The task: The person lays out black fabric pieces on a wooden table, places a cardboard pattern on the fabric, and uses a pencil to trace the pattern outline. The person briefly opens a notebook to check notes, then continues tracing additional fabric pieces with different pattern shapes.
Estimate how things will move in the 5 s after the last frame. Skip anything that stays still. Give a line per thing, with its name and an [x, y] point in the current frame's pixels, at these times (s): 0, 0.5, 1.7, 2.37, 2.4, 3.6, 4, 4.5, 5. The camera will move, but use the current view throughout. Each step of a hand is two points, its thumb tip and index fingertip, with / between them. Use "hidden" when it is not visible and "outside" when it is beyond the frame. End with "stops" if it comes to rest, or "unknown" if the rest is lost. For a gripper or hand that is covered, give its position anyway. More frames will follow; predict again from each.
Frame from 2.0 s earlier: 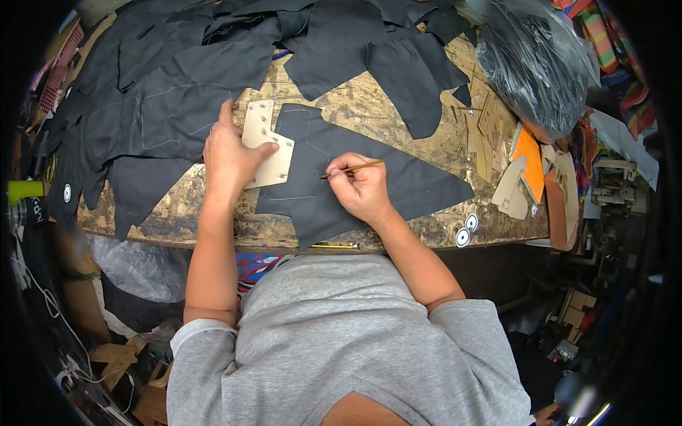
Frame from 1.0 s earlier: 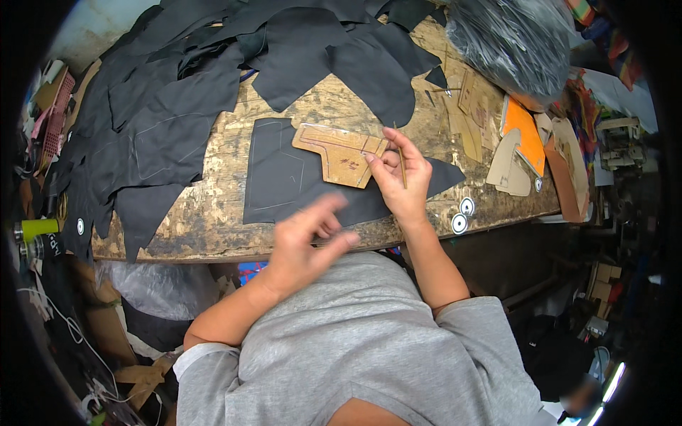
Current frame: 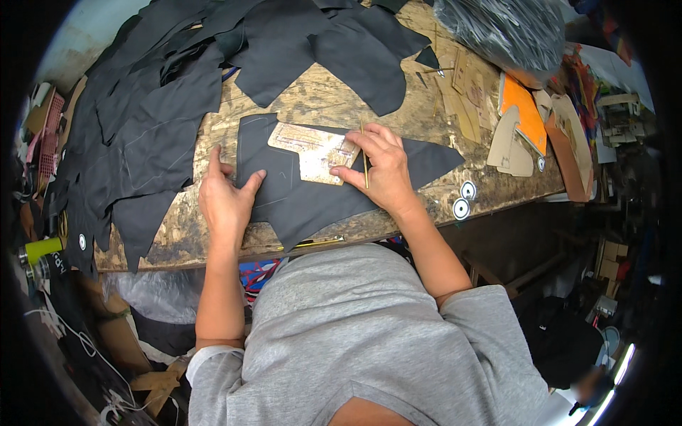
L-shaped cardboard pattern: [318, 150] [336, 150] [315, 141] [308, 141] [306, 141] [310, 135] [314, 139] stops
thin brown marking pencil: [364, 160] [390, 153] [371, 134] hidden hidden hidden [367, 134] [370, 142] [358, 157]
long triangular black fabric piece: [320, 186] [316, 179] [298, 171] stops
left hand: [261, 174]/[225, 151] [249, 155]/[235, 138] [358, 218]/[335, 170] [361, 217]/[340, 176] [361, 215]/[341, 175] [351, 197]/[342, 176] [351, 197]/[338, 163] stops
right hand: [343, 164]/[356, 136] [361, 147]/[366, 135] [345, 132]/[337, 127] [305, 147]/[308, 148] [302, 146]/[306, 146] [286, 108]/[287, 111] [353, 132]/[354, 132] [366, 138]/[367, 136] [356, 154]/[358, 152]

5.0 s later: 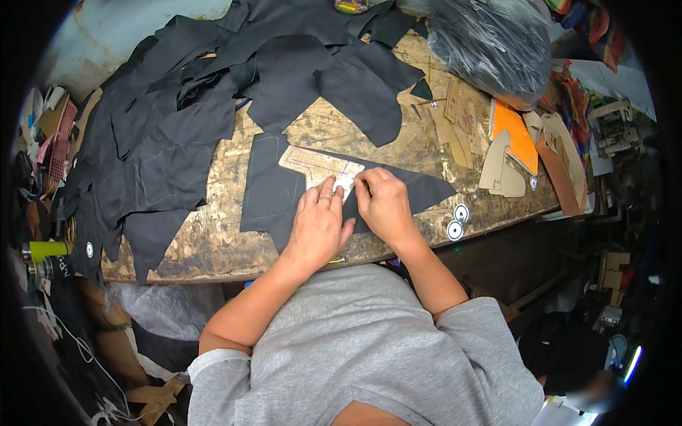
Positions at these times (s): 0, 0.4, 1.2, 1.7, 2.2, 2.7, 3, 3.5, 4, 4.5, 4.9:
L-shaped cardboard pattern: [323, 169] [326, 171] [320, 173] [409, 177] [316, 192] [345, 196] [342, 190] [350, 189] [343, 188] [333, 192] [334, 193]
thin brown marking pencil: [358, 184] [349, 196] [355, 197] [370, 194] [385, 191] [400, 188] [406, 200] [419, 198] [372, 184] [389, 185] [401, 185]
left hand: [348, 222]/[338, 188] [329, 223]/[322, 154] [278, 185]/[251, 151] [226, 181]/[203, 164] [331, 218]/[332, 206] [370, 273]/[366, 257] [369, 265]/[371, 220] [374, 267]/[375, 222] [390, 266]/[384, 216] [389, 266]/[378, 212] [388, 268]/[375, 214]
right hand: [356, 182]/[359, 180] [331, 197]/[329, 192] [340, 202]/[337, 185] [436, 156]/[428, 151] [375, 197]/[376, 175] [381, 180]/[377, 174] [388, 204]/[389, 183] [399, 198]/[399, 181] [357, 187]/[351, 185] [324, 178]/[332, 183] [325, 156]/[329, 162]

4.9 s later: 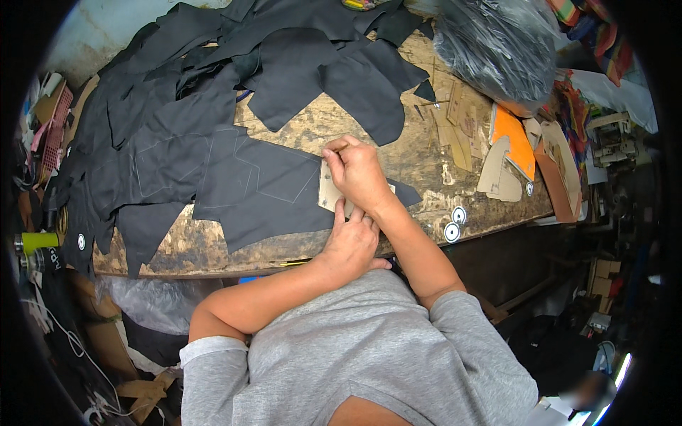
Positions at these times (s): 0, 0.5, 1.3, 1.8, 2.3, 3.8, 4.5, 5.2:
L-shaped cardboard pattern: [332, 190] [350, 187] [362, 188] [354, 192] [354, 191] [226, 182] [206, 240] [311, 193]
thin brown marking pencil: [401, 185] [414, 186] [341, 211] [365, 203] [400, 188] [368, 201] [296, 180] [372, 183]
left hand: [384, 267]/[373, 213] [385, 265]/[376, 200] [361, 153]/[354, 143] [361, 157]/[350, 140] [361, 161]/[349, 141] [234, 195]/[197, 175] [191, 233]/[181, 213] [291, 203]/[275, 169]
right hand: [326, 153]/[330, 159] [405, 181]/[403, 183] [328, 212]/[329, 208] [356, 207]/[358, 208] [390, 192]/[393, 193] [353, 200]/[352, 198] [287, 176]/[288, 179] [345, 180]/[344, 163]

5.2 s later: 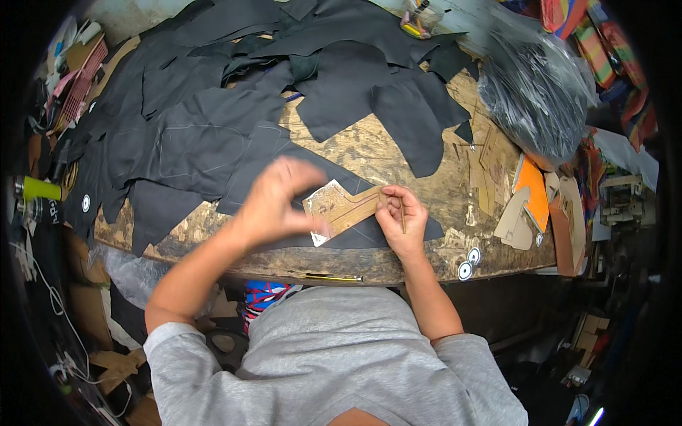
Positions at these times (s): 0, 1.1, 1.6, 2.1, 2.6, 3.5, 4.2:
L-shaped cardboard pattern: [341, 210] [369, 178] [389, 162] [304, 221] [293, 216] [294, 221] [301, 217]
thin brown marking pencil: [402, 212] [417, 211] [436, 215] [365, 228] [318, 219] [307, 193] [361, 208]
rounded black fabric piece: [341, 87] [289, 190] [319, 201] [326, 189] stops
left hand: [323, 217]/[314, 180] [228, 215]/[241, 178] [261, 210]/[262, 175] [344, 294]/[342, 245] [342, 288]/[327, 242] [350, 287]/[333, 238] [349, 280]/[330, 233]
right hand: [377, 203]/[379, 186] [399, 191]/[406, 181] [417, 194]/[426, 185] [354, 220]/[351, 204] [302, 224]/[299, 220] [297, 192]/[297, 192] [348, 208]/[352, 210]

